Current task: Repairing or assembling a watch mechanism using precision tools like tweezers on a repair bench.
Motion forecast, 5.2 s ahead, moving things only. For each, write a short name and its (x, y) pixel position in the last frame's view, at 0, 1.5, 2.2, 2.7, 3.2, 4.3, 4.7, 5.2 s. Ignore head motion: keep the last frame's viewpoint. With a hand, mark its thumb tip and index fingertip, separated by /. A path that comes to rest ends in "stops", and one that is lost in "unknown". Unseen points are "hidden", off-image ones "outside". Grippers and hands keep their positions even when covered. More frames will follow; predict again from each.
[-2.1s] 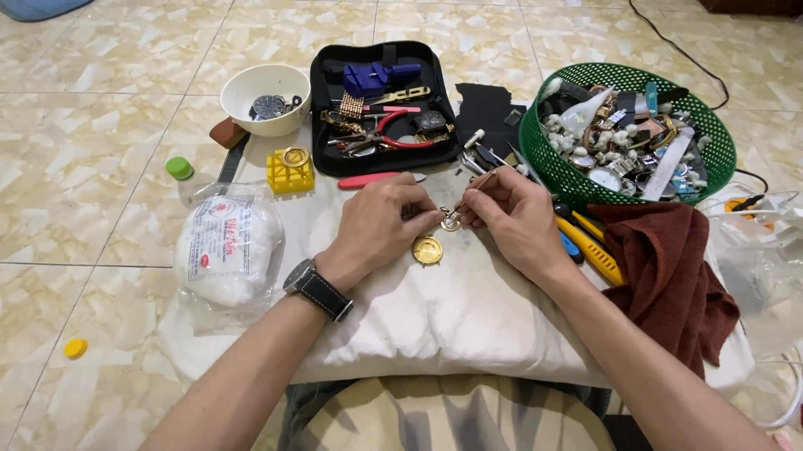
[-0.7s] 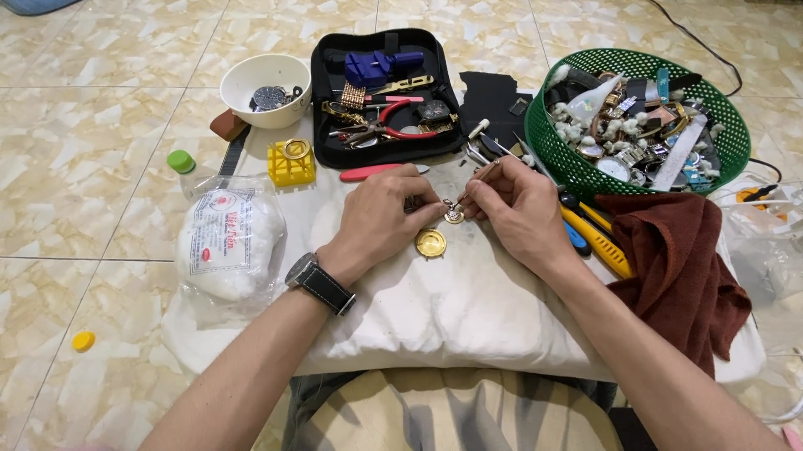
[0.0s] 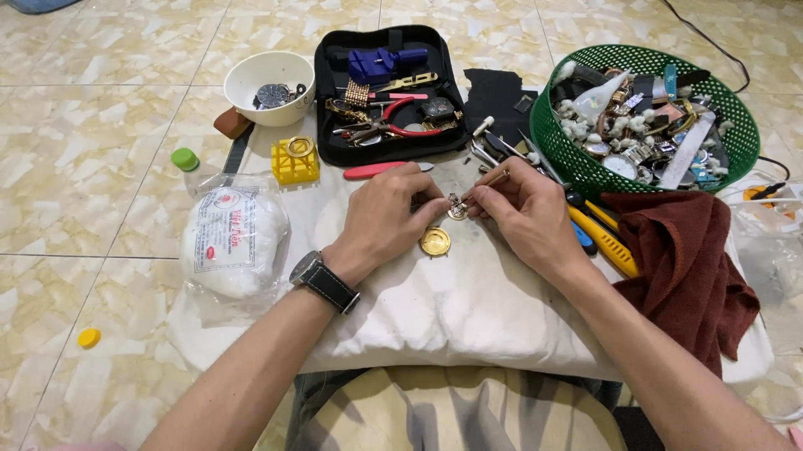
thin precision screwdriver: (486, 185) (485, 188) (487, 216) (480, 220) (481, 220) (495, 209) stops
right hand: (479, 191)/(473, 187) (480, 192)/(470, 192) (478, 216)/(473, 210) (475, 235)/(466, 230) (472, 238)/(464, 230) (480, 204)/(481, 205) stops

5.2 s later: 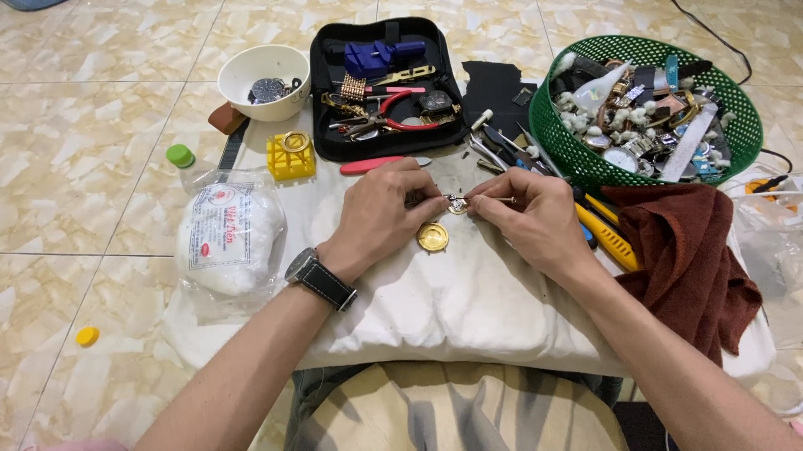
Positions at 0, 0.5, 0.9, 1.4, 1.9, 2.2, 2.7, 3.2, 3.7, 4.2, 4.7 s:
thin precision screwdriver: (492, 199) (492, 196) (494, 195) (494, 194) (494, 189) (493, 190) (488, 183) (490, 185) (489, 184) (490, 183) (491, 190)
right hand: (475, 202)/(475, 199) (475, 202)/(473, 197) (475, 203)/(473, 198) (476, 203)/(475, 196) (482, 196)/(479, 190) (483, 192)/(482, 190) (481, 187)/(477, 181) (480, 187)/(478, 182) (478, 187)/(474, 182) (480, 187)/(476, 181) (484, 195)/(477, 187)

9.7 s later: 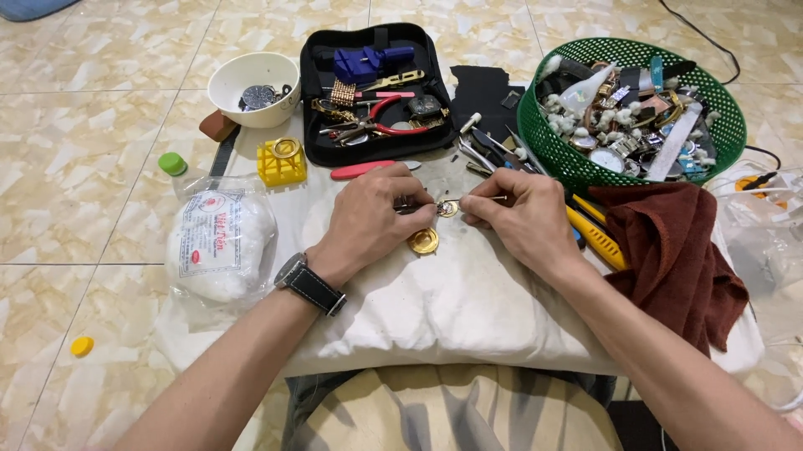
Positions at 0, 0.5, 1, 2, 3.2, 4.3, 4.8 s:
small round watch movement: (447, 208) (447, 207) (444, 201) (412, 169) (426, 181) (417, 173) (436, 208)
metal tweezers: (405, 207) (407, 207) (406, 204) (370, 180) (383, 189) (374, 181) (395, 203)
thin precision screwdriver: (481, 198) (481, 194) (474, 205) hidden (455, 197) (456, 191) (462, 189)
left hand: (439, 207)/(432, 205) (440, 209)/(429, 206) (434, 203)/(428, 198) (392, 168)/(395, 168) (409, 179)/(409, 179) (402, 170)/(400, 172) (417, 202)/(418, 199)
right hand: (465, 201)/(461, 201) (467, 197)/(467, 198) (472, 201)/(478, 195) (431, 206)/(401, 208) (466, 192)/(470, 190) (470, 195)/(467, 192) (481, 194)/(473, 191)

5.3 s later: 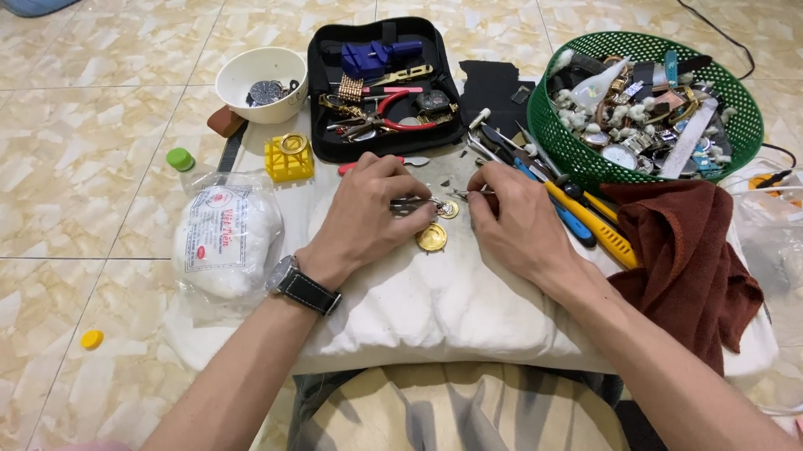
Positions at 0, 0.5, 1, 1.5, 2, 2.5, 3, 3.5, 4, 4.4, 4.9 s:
yellow plastic holder block: (289, 160) (296, 157) (304, 154) (311, 152) (305, 154) (304, 153) (306, 151) (290, 166) (307, 152) (353, 143) (414, 179)
left hand: (435, 206)/(429, 199) (328, 157)/(302, 106) (317, 158)/(311, 136) (323, 162)/(301, 128) (314, 165)/(291, 131) (312, 161)/(292, 133) (320, 159)/(292, 134) (410, 175)/(382, 130) (313, 159)/(284, 125) (367, 155)/(345, 86) (416, 200)/(425, 176)
right hand: (477, 193)/(471, 192) (473, 189)/(468, 186) (473, 190)/(467, 188) (474, 190)/(467, 189) (477, 187)/(465, 185) (478, 188)/(467, 184) (478, 188)/(466, 185) (478, 189)/(467, 183) (487, 184)/(461, 186) (436, 214)/(445, 193) (455, 215)/(450, 194)

